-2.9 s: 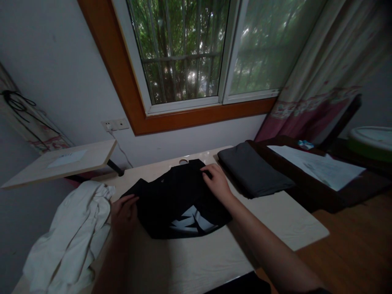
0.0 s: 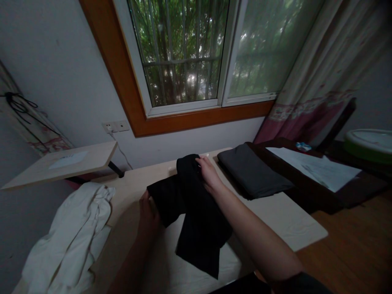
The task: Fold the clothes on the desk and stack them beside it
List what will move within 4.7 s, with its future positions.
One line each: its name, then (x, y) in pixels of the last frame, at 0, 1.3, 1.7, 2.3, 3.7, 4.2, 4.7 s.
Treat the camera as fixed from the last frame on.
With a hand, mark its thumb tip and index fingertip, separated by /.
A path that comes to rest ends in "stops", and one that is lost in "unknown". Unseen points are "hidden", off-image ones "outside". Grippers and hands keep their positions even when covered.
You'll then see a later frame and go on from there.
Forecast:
black T-shirt with white graphic: (195, 212) (110, 213) (90, 217) (63, 222) (75, 226) stops
gray shirt with black lettering: (253, 171) (253, 171) (253, 171) (253, 171) (173, 193) (173, 201) (173, 199)
left hand: (162, 204)/(152, 188) (97, 210)/(61, 199) unknown
right hand: (198, 158)/(195, 157) (193, 193)/(189, 193) (213, 193)/(208, 195) (218, 192)/(212, 192) (200, 182)/(196, 180) (188, 205)/(184, 196) (175, 235)/(169, 209)

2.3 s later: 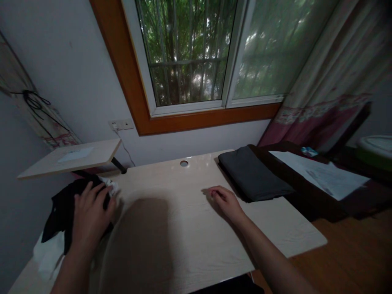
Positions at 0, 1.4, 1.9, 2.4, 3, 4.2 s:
black T-shirt with white graphic: (69, 211) (79, 215) stops
gray shirt with black lettering: (253, 174) (170, 190) (170, 198) (170, 196) (169, 199) (179, 193)
left hand: (115, 199)/(113, 188) (142, 198)/(143, 188) (148, 199)/(150, 193) (151, 200)/(153, 193) (151, 202)/(156, 198) (154, 204)/(157, 196)
right hand: (214, 192)/(209, 192) (197, 181)/(192, 179) (184, 203)/(181, 194) (170, 230)/(166, 206) (182, 207)/(180, 205) (208, 191)/(206, 187)

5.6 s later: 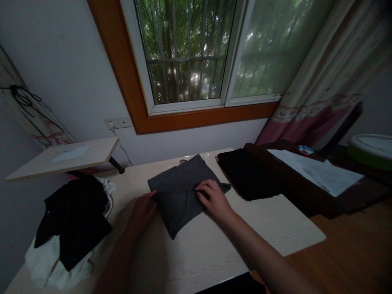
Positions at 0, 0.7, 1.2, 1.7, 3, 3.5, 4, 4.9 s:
gray shirt with black lettering: (183, 194) (183, 193) (184, 192) (185, 190) (185, 190) (167, 200) (171, 192) (171, 200)
left hand: (155, 204)/(156, 192) (155, 205)/(156, 193) (171, 219)/(175, 209) (173, 216)/(176, 211) (158, 203)/(158, 206) (118, 194)/(128, 189) (107, 173)/(102, 165) (137, 217)/(143, 206)
right hand: (200, 194)/(196, 191) (212, 164)/(214, 154) (205, 194)/(208, 178) (214, 171)/(212, 169) (174, 217)/(175, 202) (199, 181)/(200, 184) (233, 155)/(235, 152) (223, 190)/(215, 187)

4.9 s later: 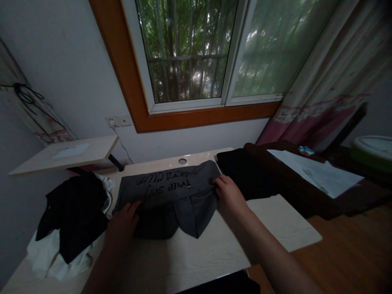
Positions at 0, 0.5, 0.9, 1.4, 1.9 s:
gray shirt with black lettering: (168, 198) (176, 195) (174, 197) (175, 199) (173, 195)
left hand: (134, 213)/(140, 202) (82, 221)/(84, 220) (130, 205)/(134, 202) (160, 206)/(161, 207) (146, 185)/(149, 184)
right hand: (219, 188)/(212, 185) (270, 170)/(267, 171) (228, 174)/(221, 172) (195, 190)/(195, 191) (179, 196)/(176, 179)

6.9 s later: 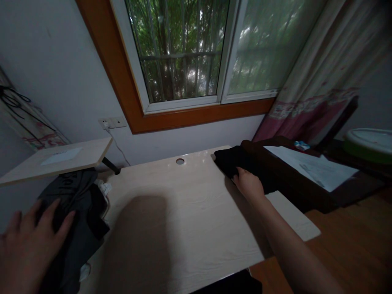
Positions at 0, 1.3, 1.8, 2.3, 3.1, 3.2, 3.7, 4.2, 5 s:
black T-shirt with pink lettering: (242, 166) (161, 202) (166, 197) (163, 198) (163, 198) (163, 198) (169, 197) (169, 197) (179, 194)
right hand: (238, 176)/(238, 169) (165, 225)/(160, 205) (198, 171)/(198, 173) (185, 195)/(182, 189) (187, 186)/(190, 189) (195, 181)/(197, 184) (242, 160)/(243, 163) (212, 177)/(211, 172) (200, 173)/(197, 175)

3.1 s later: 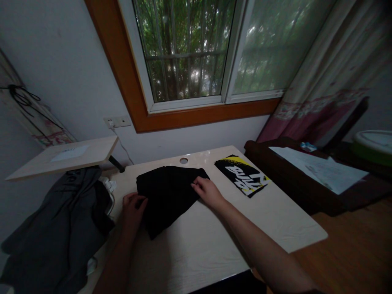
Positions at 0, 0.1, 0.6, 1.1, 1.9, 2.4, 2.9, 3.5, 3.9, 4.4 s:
black T-shirt with pink lettering: (168, 196) (168, 196) (174, 195) (174, 195) (185, 192) (197, 182) (196, 186) (181, 205) (188, 206) (196, 197)
left hand: (147, 199)/(145, 198) (146, 199)/(144, 200) (119, 199)/(115, 200) (122, 199)/(120, 199) (154, 207)/(147, 189) (164, 216)/(161, 195) (170, 223)/(174, 204) (137, 197)/(133, 191) (160, 210)/(161, 206) (160, 218)/(170, 212)
right hand: (193, 185)/(195, 188) (201, 180)/(202, 183) (248, 160)/(248, 163) (217, 177)/(217, 171) (206, 172)/(203, 174) (237, 150)/(236, 138) (209, 185)/(208, 170) (196, 216)/(190, 203) (204, 188)/(201, 166) (225, 171)/(224, 152)

